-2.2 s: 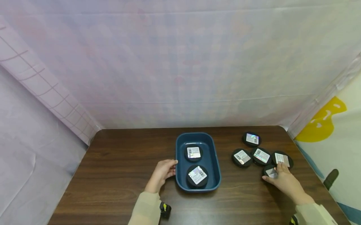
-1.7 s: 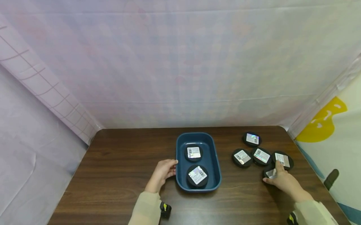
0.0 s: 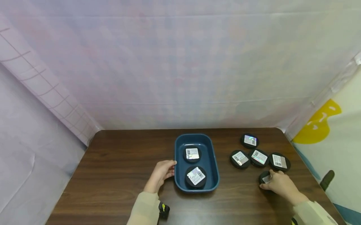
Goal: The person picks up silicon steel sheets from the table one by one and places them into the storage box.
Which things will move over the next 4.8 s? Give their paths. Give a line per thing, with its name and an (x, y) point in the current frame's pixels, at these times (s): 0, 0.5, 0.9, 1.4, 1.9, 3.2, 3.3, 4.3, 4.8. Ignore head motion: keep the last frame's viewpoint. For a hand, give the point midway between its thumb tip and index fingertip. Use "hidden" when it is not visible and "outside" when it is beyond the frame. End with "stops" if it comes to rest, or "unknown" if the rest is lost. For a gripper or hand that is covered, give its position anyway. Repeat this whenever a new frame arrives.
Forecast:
black round disc with white label: (268, 179) (268, 179) (267, 178) (265, 173) (261, 171) (247, 166) (244, 165) (229, 166) (219, 166)
right hand: (264, 177) (264, 179) (263, 176) (260, 172) (256, 169) (241, 163) (239, 162) (224, 163) (213, 163)

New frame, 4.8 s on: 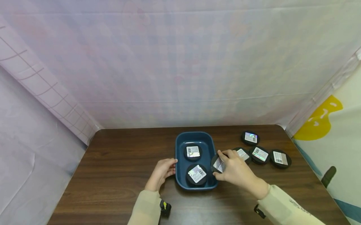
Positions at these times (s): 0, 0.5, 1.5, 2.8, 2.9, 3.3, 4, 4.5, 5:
black round disc with white label: (220, 164) (211, 166) (201, 168) (196, 171) stops
right hand: (214, 161) (206, 164) (197, 166) (190, 169) stops

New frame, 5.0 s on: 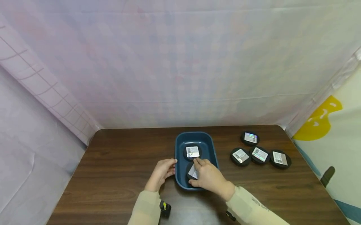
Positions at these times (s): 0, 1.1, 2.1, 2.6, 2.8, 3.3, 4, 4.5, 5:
right hand: (190, 170) (190, 170) (207, 167) (221, 160) unknown

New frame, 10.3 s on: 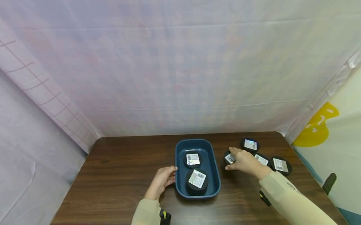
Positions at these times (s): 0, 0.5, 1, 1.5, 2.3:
black round disc with white label: (231, 158) (228, 155) (225, 153) (221, 153) (213, 151)
right hand: (226, 157) (224, 154) (220, 153) (216, 153) (208, 151)

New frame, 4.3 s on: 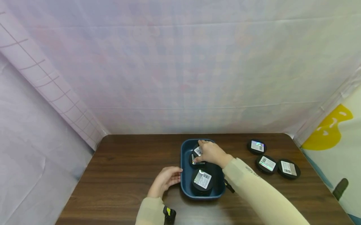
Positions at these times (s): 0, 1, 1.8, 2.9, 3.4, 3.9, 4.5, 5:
right hand: (195, 150) (191, 153) (192, 156) (192, 158) (192, 157) (192, 157) (192, 156) (192, 152)

